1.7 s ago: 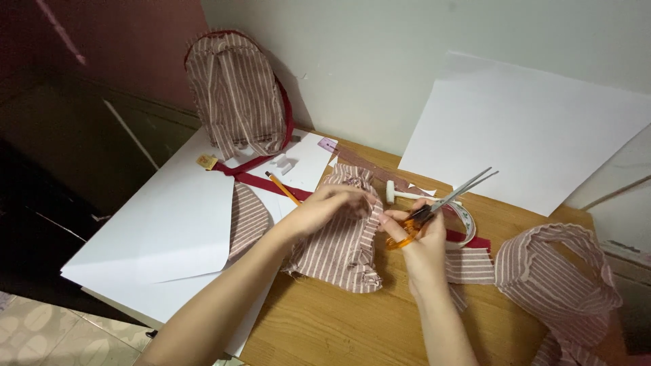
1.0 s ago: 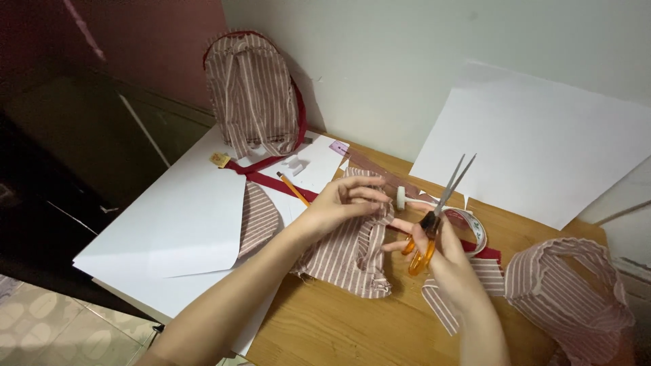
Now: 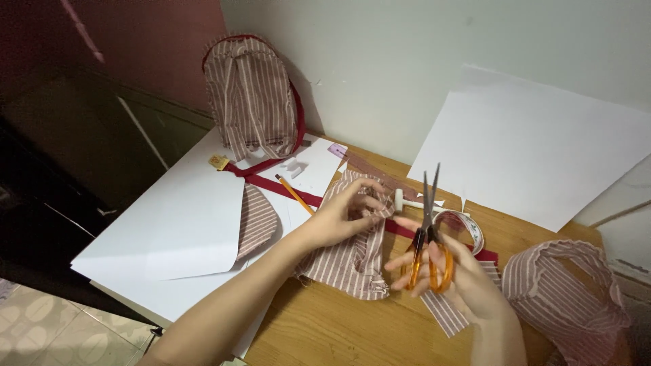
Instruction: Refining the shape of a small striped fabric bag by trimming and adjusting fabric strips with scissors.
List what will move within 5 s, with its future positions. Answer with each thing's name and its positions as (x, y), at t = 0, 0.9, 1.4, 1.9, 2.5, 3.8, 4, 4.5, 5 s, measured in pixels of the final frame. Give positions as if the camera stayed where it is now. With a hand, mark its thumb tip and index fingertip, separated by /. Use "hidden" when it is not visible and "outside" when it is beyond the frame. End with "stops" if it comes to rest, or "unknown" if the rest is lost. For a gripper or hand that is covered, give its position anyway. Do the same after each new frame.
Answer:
orange-handled scissors: (427, 234) (410, 267) (418, 258) (424, 251) (426, 244) (434, 215) (433, 216) (426, 228) (423, 241)
left hand: (375, 225)/(384, 197) (376, 214)/(380, 178) (374, 210)/(383, 187) (379, 215)/(374, 205) (375, 211)/(372, 202) (367, 195)/(374, 176) (372, 200)/(377, 182) (375, 205)/(368, 191) (375, 202)/(368, 188)
right hand: (427, 242)/(400, 222) (422, 277)/(399, 283) (430, 258)/(404, 269) (429, 262)/(406, 261) (432, 248)/(395, 235) (431, 232)/(421, 204) (430, 232)/(421, 205) (418, 248)/(415, 208) (396, 247)/(403, 219)

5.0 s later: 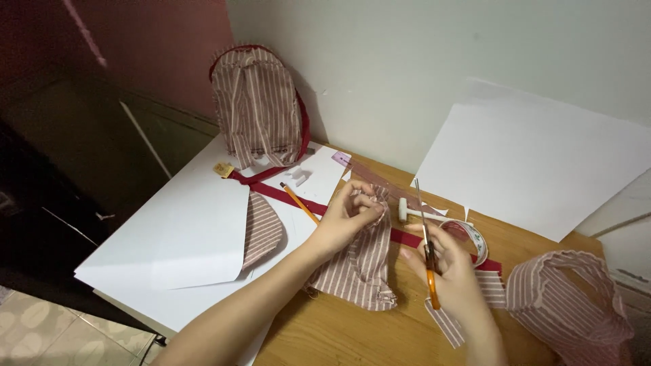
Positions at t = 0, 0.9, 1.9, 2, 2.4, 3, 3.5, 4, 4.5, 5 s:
orange-handled scissors: (428, 248) (410, 260) (402, 265) stops
right hand: (402, 254)/(408, 227) (394, 266)/(396, 242) (375, 268)/(386, 266) (375, 268)/(388, 267) (374, 269)/(390, 270) (373, 270)/(389, 270) (378, 265)/(391, 269) (375, 269)/(387, 266) (376, 272)/(384, 258) (377, 271)/(393, 267)

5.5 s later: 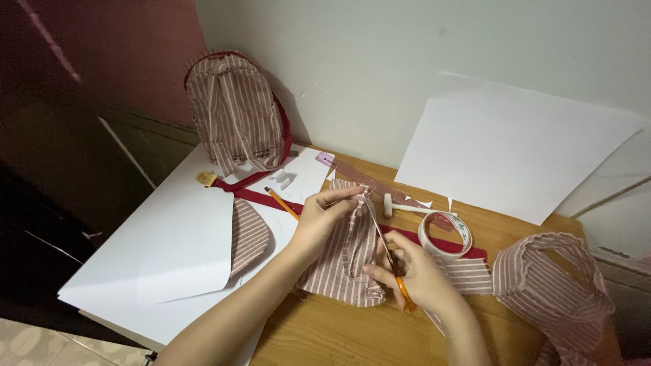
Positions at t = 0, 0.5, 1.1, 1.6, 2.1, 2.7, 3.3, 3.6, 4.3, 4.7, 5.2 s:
orange-handled scissors: (390, 256) (391, 252) (393, 248) (394, 248) (394, 249) (395, 248) (425, 233) (418, 235) (423, 234) stops
left hand: (357, 202)/(362, 188) (356, 200)/(360, 188) (355, 198)/(359, 190) (353, 198)/(358, 191) (354, 198)/(357, 191) (353, 198)/(357, 191) (373, 219)/(377, 203) (383, 232)/(383, 207) (380, 232)/(379, 205) (382, 230)/(382, 204) (381, 224)/(378, 200)
right hand: (363, 271)/(375, 260) (367, 268)/(374, 243) (371, 267)/(383, 233) (373, 267)/(384, 231) (374, 266)/(384, 232) (374, 266)/(384, 232) (393, 233)/(411, 232) (390, 230)/(416, 229) (391, 229)/(417, 227) (398, 230)/(422, 227) (399, 228)/(424, 226)

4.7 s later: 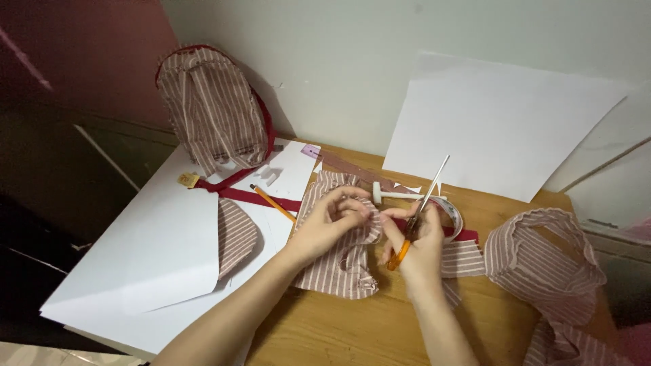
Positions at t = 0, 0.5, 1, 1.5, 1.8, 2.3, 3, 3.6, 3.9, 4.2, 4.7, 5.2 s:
orange-handled scissors: (415, 220) (414, 219) (440, 216) (402, 222) (409, 221) (405, 224) (413, 222) (426, 217) (396, 248) (400, 258) (385, 255) (385, 248)
left hand: (368, 219)/(367, 193) (367, 213)/(363, 190) (353, 196)/(348, 180) (364, 208)/(355, 183) (367, 210)/(358, 186) (364, 208)/(358, 186) (366, 206)/(363, 187) (359, 201)/(358, 177) (346, 191)/(340, 168) (341, 189)/(334, 166) (348, 194)/(336, 165) (357, 205)/(352, 168)
right hand: (385, 218)/(409, 214) (386, 216)/(411, 212) (412, 207)/(436, 208) (367, 227)/(396, 217) (379, 222)/(403, 216) (370, 227)/(398, 218) (382, 221)/(401, 214) (402, 211)/(408, 213) (391, 241)/(379, 256) (397, 254)/(396, 269) (359, 255)/(366, 261) (361, 248)/(367, 255)

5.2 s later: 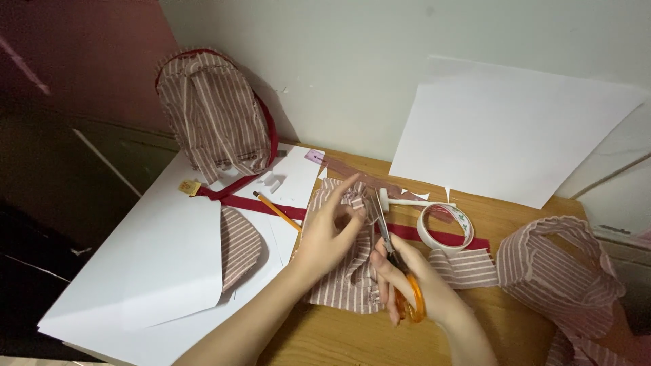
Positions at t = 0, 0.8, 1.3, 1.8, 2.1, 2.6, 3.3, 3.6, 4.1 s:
orange-handled scissors: (394, 258) (438, 234) (409, 266) (399, 262) (392, 260) stops
left hand: (364, 214)/(358, 174) (360, 215)/(357, 177) (350, 200)/(343, 173) (362, 207)/(358, 182) (360, 209)/(359, 183) (359, 210)/(358, 182) (359, 208)/(356, 178) (359, 213)/(357, 179) (356, 211)/(349, 176)
right hand: (369, 259)/(374, 265) (424, 216)/(410, 223) (394, 266)/(396, 277) (379, 265)/(375, 269) (370, 267)/(374, 272) (363, 266)/(376, 269) (370, 259)/(377, 267) (373, 255)/(379, 264) (371, 263)/(377, 270)

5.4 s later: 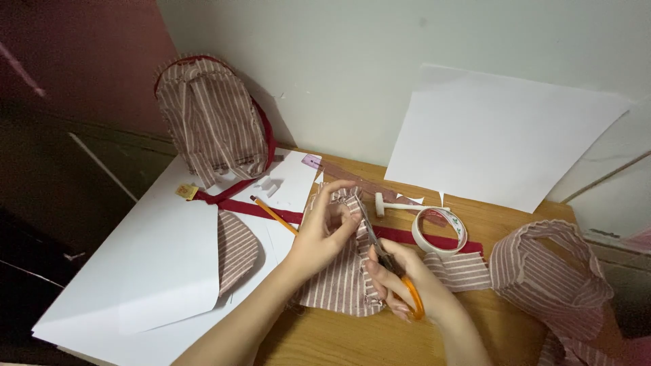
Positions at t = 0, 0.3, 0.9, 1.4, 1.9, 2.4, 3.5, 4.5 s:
orange-handled scissors: (386, 259) (386, 259) (386, 259) (385, 259) (383, 259) (383, 259) (381, 261) (395, 247)
left hand: (361, 217)/(356, 186) (359, 216)/(356, 187) (359, 217)/(355, 191) (359, 216)/(356, 192) (358, 216)/(355, 192) (357, 215)/(353, 191) (357, 213)/(353, 193) (337, 208)/(338, 196)
right hand: (361, 263)/(371, 271) (362, 263)/(372, 272) (360, 263)/(371, 272) (359, 263)/(373, 274) (358, 265)/(369, 273) (359, 263)/(367, 273) (355, 262)/(368, 271) (370, 248)/(383, 250)

